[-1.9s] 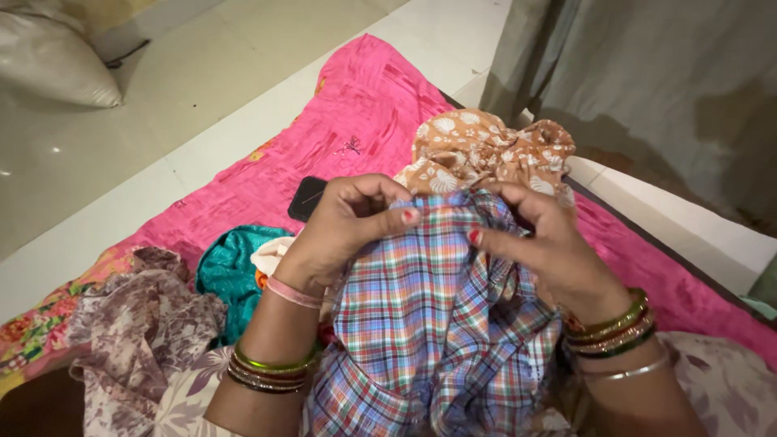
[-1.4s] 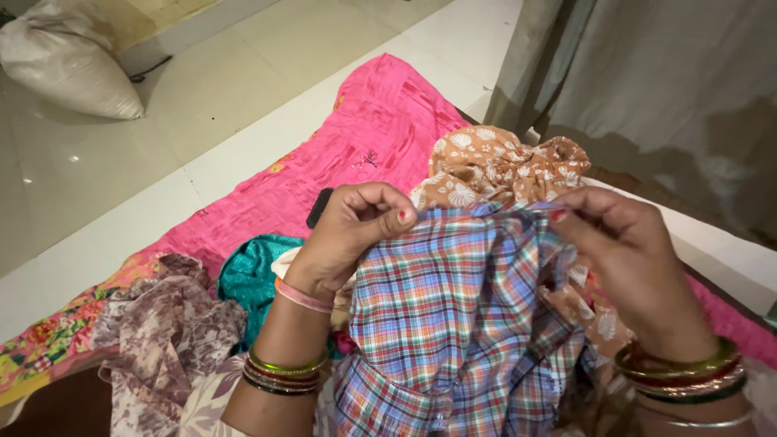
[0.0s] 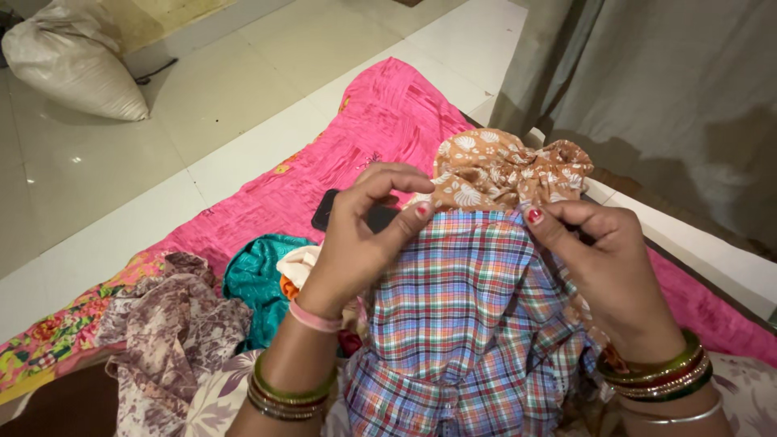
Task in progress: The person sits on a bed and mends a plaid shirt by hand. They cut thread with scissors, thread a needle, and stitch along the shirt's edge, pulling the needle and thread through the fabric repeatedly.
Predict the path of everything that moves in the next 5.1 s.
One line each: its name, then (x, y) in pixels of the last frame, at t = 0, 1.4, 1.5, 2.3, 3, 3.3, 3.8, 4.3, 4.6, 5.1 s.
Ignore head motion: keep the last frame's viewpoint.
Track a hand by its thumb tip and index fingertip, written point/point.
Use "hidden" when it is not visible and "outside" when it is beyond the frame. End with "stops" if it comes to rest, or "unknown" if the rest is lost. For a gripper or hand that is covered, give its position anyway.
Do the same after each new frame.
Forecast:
blue plaid shirt: (464, 322) (485, 315) (490, 314) (502, 314) (467, 332) (461, 346) (453, 352) (452, 338) stops
left hand: (431, 211)/(428, 191) (316, 163)/(318, 170) (303, 170)/(302, 177) (334, 201)/(330, 194) (352, 201)/(348, 195) (359, 196)/(353, 194) (367, 173)/(372, 176) (442, 254)/(450, 251) (465, 261)/(467, 268) (419, 264)/(418, 272)
right hand: (535, 217)/(521, 216) (570, 204)/(559, 204) (571, 205)/(559, 204) (604, 202)/(596, 199) (497, 229)/(503, 190) (462, 249)/(464, 217) (471, 247)/(471, 223) (454, 240)/(427, 256) (514, 223)/(475, 238) (530, 200)/(517, 232)

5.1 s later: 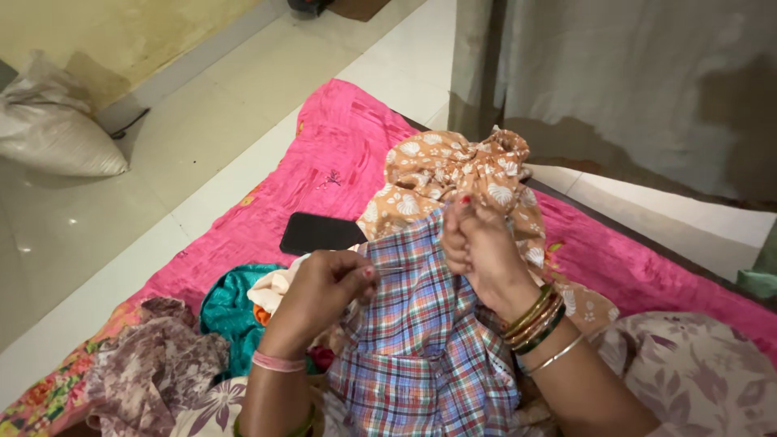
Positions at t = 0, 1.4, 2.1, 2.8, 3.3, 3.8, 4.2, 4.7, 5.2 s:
sewing needle: hidden (385, 245) (387, 237) (376, 235) (392, 238) (410, 274) (429, 271) (388, 275) (348, 279)
left hand: (373, 273)/(375, 281) (366, 230)/(378, 226) (351, 224)/(358, 221) (347, 221)/(352, 219) (372, 244)/(373, 243) (386, 251)/(385, 242) (358, 235)/(351, 220) (357, 235)/(352, 206) (364, 238)/(360, 218)
right hand: (465, 200)/(457, 231) (404, 247)/(392, 264) (412, 241)/(401, 261) (422, 237)/(408, 255) (427, 230)/(416, 246) (421, 231)/(408, 244) (422, 232)/(418, 235) (372, 255)/(364, 223) (376, 260)/(368, 252)

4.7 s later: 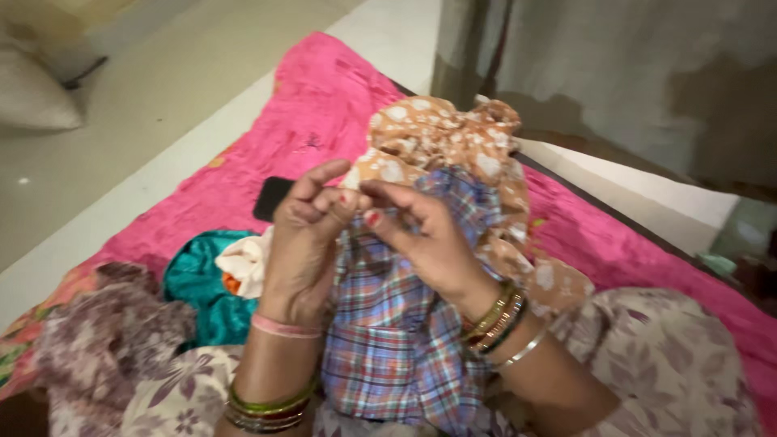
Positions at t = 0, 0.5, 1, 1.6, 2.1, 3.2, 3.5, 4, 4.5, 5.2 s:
sewing needle: (384, 241) (343, 245) (366, 214) (383, 208) hidden (388, 211) (388, 213) (389, 215) hidden hidden
left hand: (351, 197)/(345, 165) (358, 200)/(353, 179) (350, 193)/(361, 177) (372, 210)/(382, 199) (371, 219)/(376, 219) (379, 216)/(383, 213) (382, 218)/(386, 216) (384, 222)/(387, 218) (372, 212)/(375, 192) (398, 220)/(398, 205)
right hand: (368, 218)/(359, 184) (370, 224)/(361, 215) (389, 213)/(381, 207) (395, 216)/(382, 216) (405, 210)/(403, 224) (402, 206)/(398, 193) (402, 214)/(392, 210) (400, 224)/(393, 213) (403, 228)/(403, 229) (411, 205)/(402, 208)

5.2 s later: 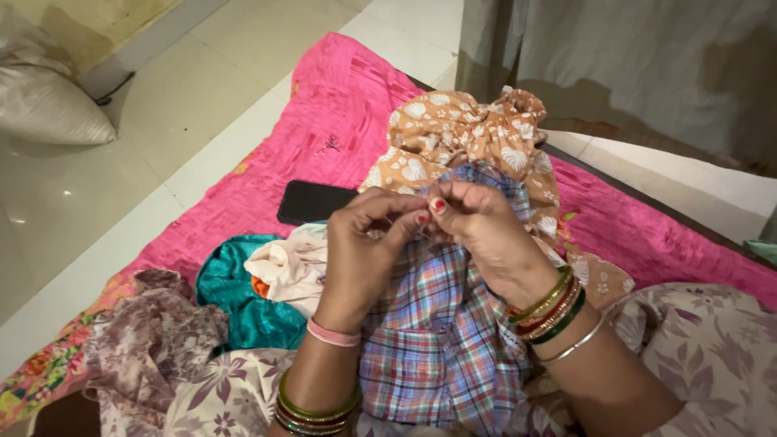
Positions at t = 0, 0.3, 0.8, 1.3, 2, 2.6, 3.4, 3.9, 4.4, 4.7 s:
sewing needle: hidden hidden hidden (420, 200) (455, 210) (459, 205) (462, 209) (470, 224) hidden hidden
left hand: (423, 218)/(423, 203) (423, 217)/(422, 203) (403, 204)/(404, 203) (398, 206)/(399, 200) (376, 195)/(380, 197) (238, 184)/(240, 178) (299, 199)/(299, 202) (319, 180)/(299, 154) (433, 220)/(432, 196) (357, 173)/(363, 165)
right hand: (435, 203)/(426, 206) (429, 212)/(424, 210) (445, 186)/(439, 159) (443, 193)/(435, 197) (458, 187)/(448, 193) (465, 183)/(455, 192) (466, 182)/(458, 183) (465, 188)/(454, 188) (449, 207)/(436, 208) (499, 200)/(474, 197)

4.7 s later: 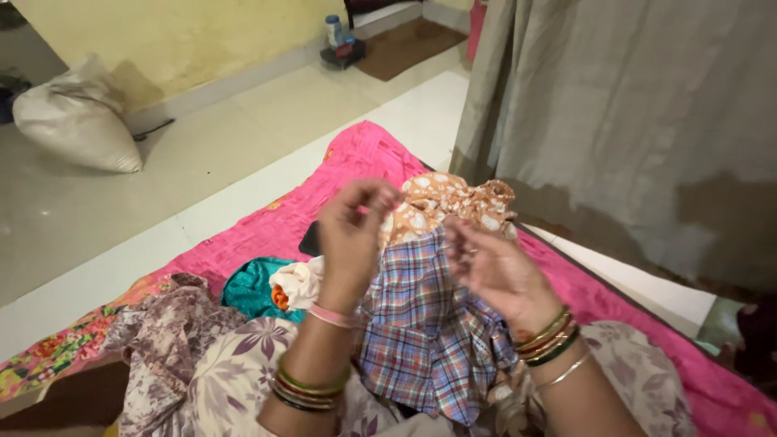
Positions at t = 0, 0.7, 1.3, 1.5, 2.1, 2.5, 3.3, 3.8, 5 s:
blue plaid shirt: (431, 322) (433, 307) (423, 310) (421, 310) (397, 264) (400, 262) (407, 291) stops
left hand: (389, 192)/(393, 189) (336, 147)/(334, 129) (405, 219)/(408, 209) (416, 239)/(421, 235) (339, 183)/(337, 181) (349, 180)/(347, 172) (356, 209)/(356, 203) (381, 216)/(381, 201) (375, 206)/(376, 206)
right hand: (469, 230)/(454, 228) (482, 227)/(486, 215) (468, 229)/(458, 218) (458, 227)/(447, 217) (457, 185)/(450, 167) (462, 166)/(461, 146) (432, 216)/(426, 194) (430, 218)/(423, 201) (428, 219)/(417, 201)

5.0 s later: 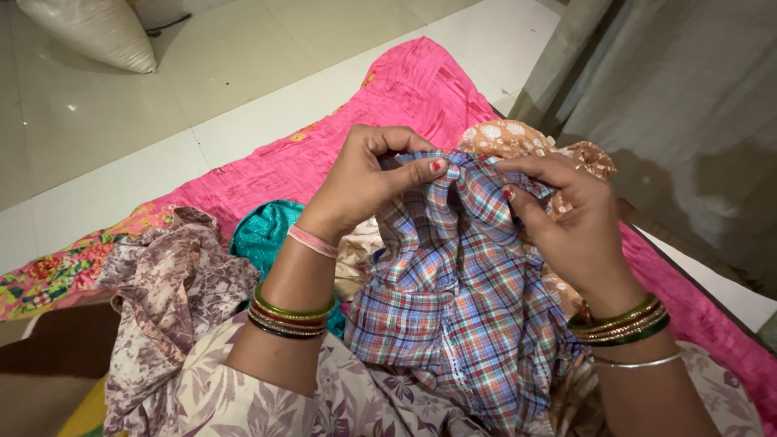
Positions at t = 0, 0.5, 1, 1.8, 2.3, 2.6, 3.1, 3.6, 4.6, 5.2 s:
left hand: (440, 168)/(438, 167) (439, 167)/(436, 166) (439, 166)/(434, 165) (430, 164)/(428, 165) (431, 167)/(428, 169) (431, 167)/(429, 168) (429, 164)/(425, 168) (428, 165)/(424, 169) (446, 170)/(443, 173) (455, 178)/(449, 180)
right hand: (510, 195)/(501, 168) (490, 202)/(490, 183) (503, 202)/(508, 188) (506, 200)/(511, 186) (495, 211)/(497, 194) (497, 215)/(495, 198) (504, 209)/(509, 199) (516, 203)/(522, 205) (533, 189)/(520, 183) (501, 190)/(502, 168)

